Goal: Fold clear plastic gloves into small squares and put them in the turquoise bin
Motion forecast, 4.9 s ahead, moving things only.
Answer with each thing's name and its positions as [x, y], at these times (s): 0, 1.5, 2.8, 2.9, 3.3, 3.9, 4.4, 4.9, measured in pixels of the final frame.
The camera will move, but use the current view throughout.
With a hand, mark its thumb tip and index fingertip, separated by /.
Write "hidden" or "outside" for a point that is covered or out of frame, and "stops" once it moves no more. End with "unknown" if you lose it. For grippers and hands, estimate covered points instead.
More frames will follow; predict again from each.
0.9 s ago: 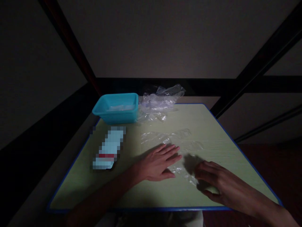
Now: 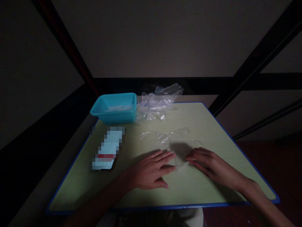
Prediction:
clear plastic glove: [173, 151] [172, 153] [173, 152] [173, 156] [175, 160] [175, 162] [175, 166] [174, 170]
left hand: [169, 190]/[175, 169] [171, 200]/[177, 173] [156, 174]/[160, 156] [162, 193]/[165, 170] [165, 169]/[169, 148] [166, 174]/[170, 147] [164, 188]/[168, 157] [152, 213]/[164, 167]
right hand: [189, 162]/[182, 163] [185, 187]/[177, 166] [197, 156]/[193, 146] [197, 149]/[192, 141] [178, 166]/[171, 149] [174, 175]/[174, 147] [197, 225]/[182, 176] [193, 204]/[178, 186]

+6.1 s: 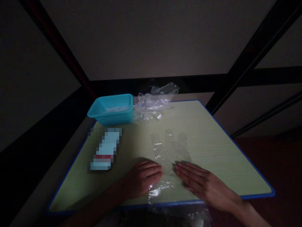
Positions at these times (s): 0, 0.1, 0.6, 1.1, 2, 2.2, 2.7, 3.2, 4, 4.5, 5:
clear plastic glove: [171, 173] [171, 173] [172, 173] [172, 170] [172, 168] [172, 165] [172, 159] [172, 150] [172, 148] stops
left hand: [158, 180]/[163, 175] [159, 179]/[165, 175] [156, 175]/[160, 172] [155, 174]/[160, 172] [153, 171]/[157, 173] [154, 167]/[157, 171] [155, 156]/[152, 163] [155, 150]/[154, 155] [157, 158]/[153, 148] [156, 156]/[155, 146] [154, 152]/[152, 141]
right hand: [186, 184]/[173, 172] [184, 183]/[172, 173] [186, 185]/[173, 175] [188, 184]/[172, 175] [186, 182]/[172, 171] [186, 179]/[171, 168] [183, 163]/[173, 164] [180, 141]/[178, 150] [194, 159]/[195, 145] [191, 157]/[189, 145] [191, 157]/[189, 145]

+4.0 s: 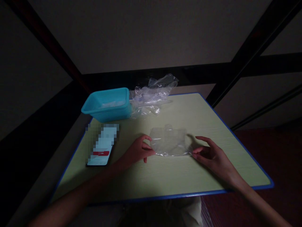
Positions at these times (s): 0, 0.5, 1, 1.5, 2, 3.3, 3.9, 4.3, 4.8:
left hand: [155, 153]/[151, 143] [154, 151]/[153, 141] [153, 147]/[151, 136] [169, 173]/[166, 149] [169, 175]/[164, 148] [166, 144]/[168, 132] [169, 143]/[167, 131] [169, 142]/[164, 130] [164, 142]/[162, 131]
right hand: [192, 153]/[195, 139] [190, 151]/[188, 139] [189, 151]/[188, 139] [172, 165]/[168, 145] [175, 170]/[177, 147] [172, 144]/[169, 131] [172, 142]/[174, 131] [172, 142]/[175, 130] [181, 143]/[183, 131]

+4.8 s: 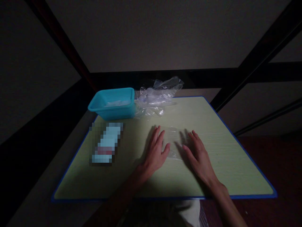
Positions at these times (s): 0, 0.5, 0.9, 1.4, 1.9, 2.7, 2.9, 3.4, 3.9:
clear plastic glove: [173, 143] [172, 143] [172, 143] [177, 144] [181, 164] [165, 159] [168, 153] stops
left hand: [167, 144]/[164, 132] [163, 158]/[168, 157] [164, 159]/[168, 157] [159, 150]/[162, 153] [160, 142]/[158, 141] [149, 129]/[147, 124] [147, 132]/[147, 129] [160, 160]/[166, 158] [160, 178]/[162, 158]
right hand: [184, 146]/[186, 133] [190, 162]/[181, 159] [193, 159]/[183, 156] [201, 155]/[195, 155] [208, 149]/[206, 148] [185, 155]/[180, 156] [191, 165]/[183, 156] [195, 168]/[183, 159] [188, 168]/[175, 161]

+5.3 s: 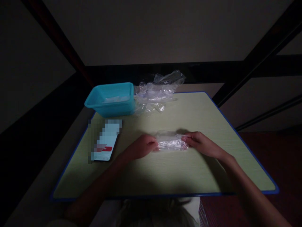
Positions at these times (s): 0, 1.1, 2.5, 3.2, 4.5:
left hand: [157, 146]/[156, 154] [155, 140]/[156, 145] [182, 159]/[172, 134] unknown
right hand: [182, 138]/[187, 148] [180, 135]/[181, 140] [181, 135]/[181, 128] [196, 141]/[190, 133] [179, 148]/[174, 135]

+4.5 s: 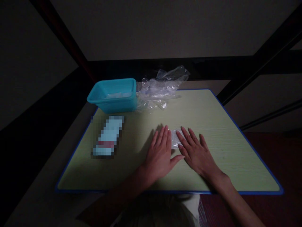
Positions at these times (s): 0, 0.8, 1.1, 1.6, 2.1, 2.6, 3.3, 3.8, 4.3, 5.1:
clear plastic glove: [173, 139] [171, 139] [172, 138] [171, 139] [170, 139] [169, 139] [170, 141] [165, 147] stops
left hand: [184, 157]/[171, 132] [199, 157]/[175, 132] [189, 153]/[168, 131] [185, 150]/[165, 131] [174, 149]/[159, 131] [160, 150]/[150, 132] [157, 163]/[161, 157] [145, 147]/[149, 143] [163, 166]/[163, 168] [166, 169]/[164, 172]
right hand: [181, 145]/[176, 132] [180, 146]/[177, 134] [180, 147]/[176, 132] [180, 146]/[179, 131] [180, 146]/[177, 132] [182, 147]/[181, 132] [183, 169]/[184, 150] [159, 188]/[159, 166] [189, 162]/[180, 153] [182, 164]/[175, 161]

